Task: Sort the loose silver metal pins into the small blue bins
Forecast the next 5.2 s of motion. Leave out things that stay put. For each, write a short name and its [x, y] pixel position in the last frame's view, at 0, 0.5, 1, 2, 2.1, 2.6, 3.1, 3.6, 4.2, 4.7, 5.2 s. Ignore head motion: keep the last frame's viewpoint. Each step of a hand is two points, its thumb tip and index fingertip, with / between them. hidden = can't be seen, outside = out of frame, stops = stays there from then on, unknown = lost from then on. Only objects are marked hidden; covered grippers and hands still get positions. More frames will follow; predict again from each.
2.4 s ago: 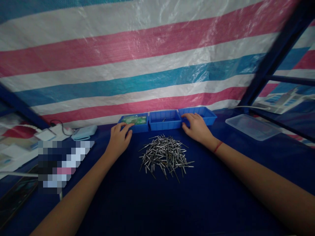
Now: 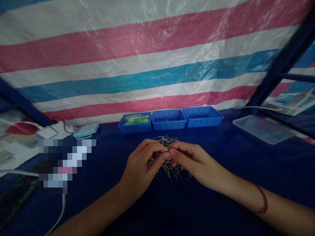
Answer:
left hand: [165, 153]/[167, 153] [164, 151]/[166, 150] [163, 151]/[169, 151] [158, 152]/[163, 151] [161, 155]/[166, 155] [178, 165]/[175, 162] [170, 155]/[171, 155] [168, 155]/[170, 151] [165, 154]/[169, 151] [164, 151]/[169, 149] [165, 153]/[171, 152]
right hand: [168, 152]/[167, 162] [171, 153]/[170, 148] [172, 157]/[166, 153] [183, 133]/[178, 131] [182, 136]/[177, 134] [184, 148]/[179, 151] [183, 148]/[176, 150] [172, 155]/[170, 161] [171, 153]/[169, 156] [172, 153]/[169, 150] [176, 156]/[176, 157]

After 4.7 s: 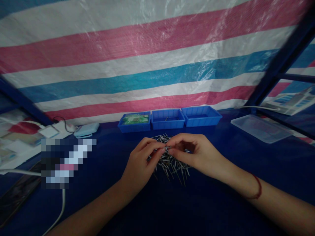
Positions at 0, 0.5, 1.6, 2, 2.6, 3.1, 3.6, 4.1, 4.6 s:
silver metal pin: hidden hidden hidden hidden [178, 148] [176, 146] [179, 148] [176, 145] [179, 115]
left hand: [162, 150]/[166, 147] [163, 151]/[169, 151] [172, 161]/[170, 154] [170, 153]/[170, 152] [175, 151]/[178, 149] [170, 149]/[173, 147] [171, 149]/[175, 147] [168, 147]/[173, 144] [159, 143]/[162, 139]
right hand: [169, 151]/[166, 149] [173, 154]/[173, 156] [184, 135]/[183, 140] [181, 147]/[178, 148] [178, 149]/[178, 161] [178, 147]/[176, 148] [180, 152]/[180, 149] [181, 146]/[182, 148] [180, 116]/[179, 117]

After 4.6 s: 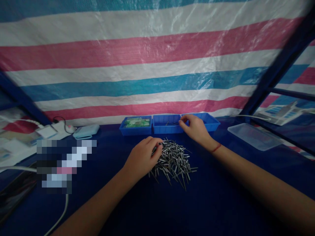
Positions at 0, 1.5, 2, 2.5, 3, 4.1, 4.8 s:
silver metal pin: hidden hidden hidden [172, 150] [175, 145] [173, 147] [172, 113]
left hand: [161, 147]/[164, 143] [171, 163]/[174, 161] [174, 160]/[172, 161] [172, 151]/[175, 154] [174, 152]/[177, 150] [170, 149]/[172, 147] [160, 143]/[162, 144]
right hand: [181, 121]/[180, 122] [181, 147]/[177, 147] [180, 149]/[178, 151] [178, 146]/[176, 153] [181, 144]/[175, 145] [178, 147]/[173, 146] [175, 113]/[173, 114]

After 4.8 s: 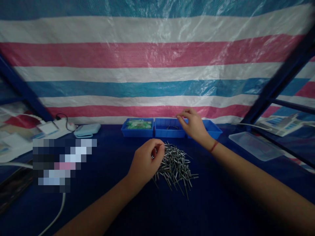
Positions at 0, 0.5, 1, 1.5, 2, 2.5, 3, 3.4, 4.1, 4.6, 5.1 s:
left hand: [162, 147]/[164, 148] [165, 158]/[169, 158] [160, 163]/[164, 163] [158, 168]/[162, 170] [172, 174]/[173, 176] [169, 173]/[173, 176] [173, 165]/[172, 169] [175, 161]/[176, 163] [175, 159]/[176, 157] [177, 160]/[176, 153] [173, 164]/[175, 163]
right hand: [178, 118]/[176, 119] [185, 138]/[183, 139] [186, 148]/[182, 149] [184, 152]/[179, 152] [184, 153]/[179, 154] [183, 155]/[178, 155] [185, 154]/[180, 154] [180, 160]/[179, 158] [183, 158]/[178, 154] [183, 153]/[178, 155] [177, 124]/[175, 119]

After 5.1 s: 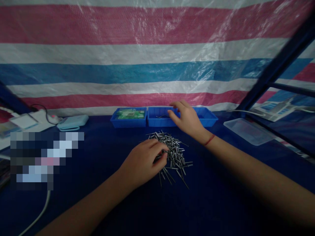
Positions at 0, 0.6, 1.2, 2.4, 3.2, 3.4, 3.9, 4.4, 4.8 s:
silver metal pin: [183, 180] [183, 180] [183, 180] [183, 180] [183, 180] [183, 180] [183, 180] [194, 205] [164, 152]
left hand: [166, 153]/[168, 152] [165, 160]/[164, 161] [164, 157]/[164, 159] [174, 151]/[178, 152] [171, 151]/[173, 148] [173, 152]/[173, 149] [165, 109]/[161, 111] [153, 138]/[156, 133] [143, 142]/[147, 139]
right hand: [170, 111]/[169, 107] [182, 138]/[177, 134] [182, 147]/[174, 144] [179, 149]/[175, 148] [179, 153]/[174, 153] [179, 150]/[174, 152] [200, 129]/[196, 134] [199, 203]/[198, 208] [168, 157]/[165, 157]

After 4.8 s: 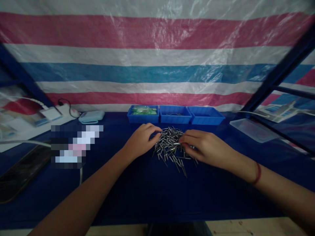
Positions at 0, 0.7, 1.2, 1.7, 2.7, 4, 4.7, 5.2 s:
silver metal pin: hidden [199, 155] [199, 155] [196, 145] [177, 137] [184, 120] hidden hidden
left hand: [160, 134]/[162, 132] [165, 138]/[168, 137] [166, 140]/[169, 140] [168, 142]/[170, 141] [179, 141]/[179, 144] [175, 137]/[172, 141] [166, 142]/[171, 142] [177, 153]/[178, 152]
right hand: [183, 146]/[180, 147] [191, 136]/[184, 138] [210, 152]/[206, 157] [207, 155]/[205, 156] [179, 138]/[180, 138] [187, 121]/[185, 127] [187, 125]/[184, 124] [191, 134]/[187, 136]

